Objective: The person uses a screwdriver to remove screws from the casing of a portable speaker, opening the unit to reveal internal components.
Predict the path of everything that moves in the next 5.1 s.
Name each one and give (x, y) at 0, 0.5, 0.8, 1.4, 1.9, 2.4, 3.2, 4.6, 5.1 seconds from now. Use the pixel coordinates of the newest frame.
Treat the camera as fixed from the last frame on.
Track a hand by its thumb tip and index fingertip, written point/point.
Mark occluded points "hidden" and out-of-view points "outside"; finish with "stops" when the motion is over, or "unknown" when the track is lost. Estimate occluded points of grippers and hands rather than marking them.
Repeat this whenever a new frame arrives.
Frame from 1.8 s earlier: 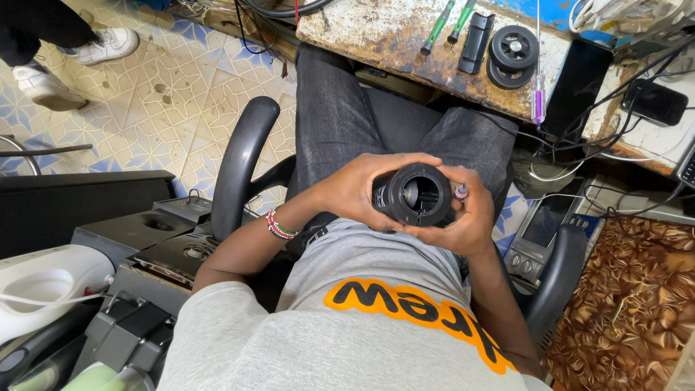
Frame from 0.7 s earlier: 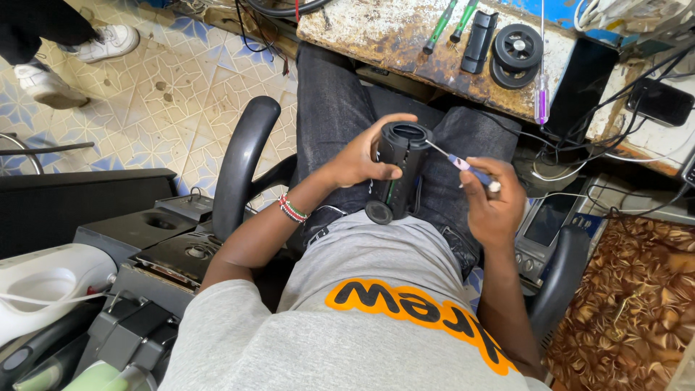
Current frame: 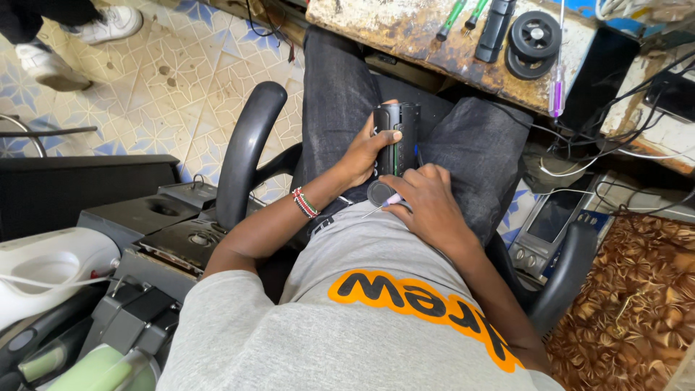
black cylindrical portable speaker: (395, 141) (399, 150) (412, 161) (402, 172) (406, 179) stops
blue and pink handled screwdriver: (393, 200) (505, 118) (547, 68) (480, 163) (476, 164) (474, 162) (475, 169) stops
small round black cap: (380, 193) (486, 107) (578, 33) stops
left hand: (404, 134)/(399, 100) (405, 137)/(403, 101) (423, 166)/(427, 102) (407, 162)/(423, 114) (421, 174)/(424, 120) (417, 170)/(419, 119) (419, 179)/(428, 123) stops
right hand: (383, 208)/(383, 179) (486, 116)/(484, 119) (527, 82)/(542, 62) (495, 166)/(493, 159) (497, 153)/(474, 166) (466, 164)/(481, 155) (487, 165)/(478, 165) (493, 160)/(470, 181) (478, 171)/(478, 168)

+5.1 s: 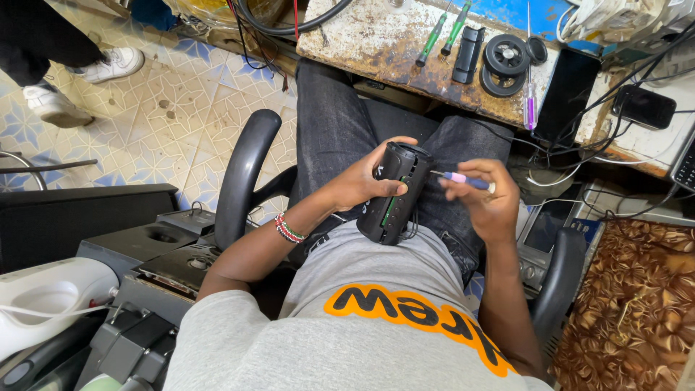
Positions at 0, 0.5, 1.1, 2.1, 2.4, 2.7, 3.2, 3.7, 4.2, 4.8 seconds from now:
black cylindrical portable speaker: (393, 193) (394, 193) (394, 192) (400, 194) (401, 198) (403, 202) (402, 199) (413, 204) (387, 191) (385, 194)
blue and pink handled screwdriver: (460, 178) (460, 178) (459, 177) (450, 171) (448, 171) (458, 176) (463, 174) (463, 195) (478, 175) (450, 189)
left hand: (406, 188)/(412, 139) (406, 188)/(411, 140) (407, 184)/(411, 138) (411, 191)/(416, 131) (413, 193)/(415, 152) (415, 200)/(420, 161) (408, 204)/(414, 156) (409, 235)/(429, 158) (381, 175)/(412, 148) (368, 178)/(412, 147)
right hand: (461, 180)/(462, 178) (450, 180)/(466, 178) (469, 180)/(467, 168) (426, 188)/(440, 145) (413, 184)/(432, 160) (422, 189)/(438, 167) (425, 192)/(445, 153) (418, 229)/(438, 163) (483, 187)/(490, 169) (462, 193)/(461, 186)

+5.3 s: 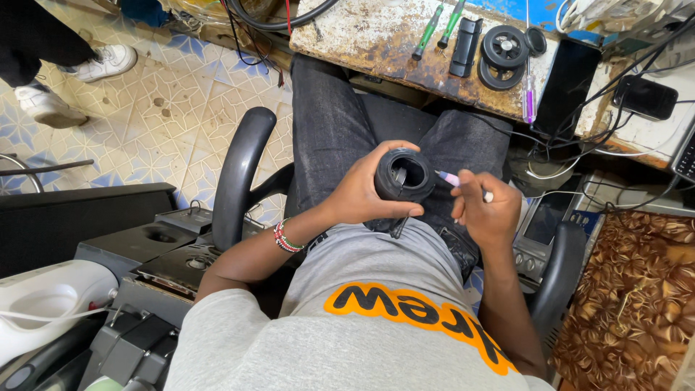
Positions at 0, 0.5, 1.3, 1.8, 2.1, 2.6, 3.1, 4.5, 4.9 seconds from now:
right hand: (465, 169)/(453, 197) (446, 173)/(458, 168) (441, 171)/(456, 176) (451, 168)/(454, 171) (459, 172)/(460, 159) (458, 167)/(458, 180) (453, 172)/(456, 177) (471, 173)/(460, 188) (452, 178)/(466, 173)

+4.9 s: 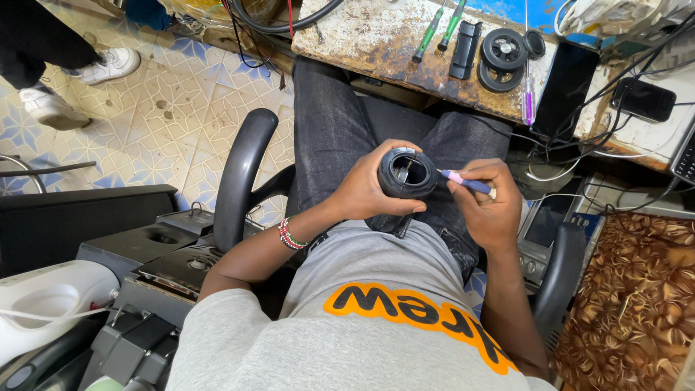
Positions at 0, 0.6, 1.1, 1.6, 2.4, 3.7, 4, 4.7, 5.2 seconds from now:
left hand: (422, 208)/(419, 148) (421, 209)/(418, 148) (423, 208)/(418, 149) (421, 207)/(417, 148) (422, 207)/(417, 147) (421, 204)/(414, 145) (418, 202)/(412, 142) (412, 197)/(407, 142) (401, 189)/(400, 139)
right hand: (454, 179)/(467, 174) (455, 179)/(467, 177) (482, 177)/(463, 186) (460, 179)/(465, 173) (468, 169)/(459, 190) (467, 175)/(470, 169) (463, 178)/(474, 171) (468, 174)/(469, 169) (472, 173)/(471, 169)

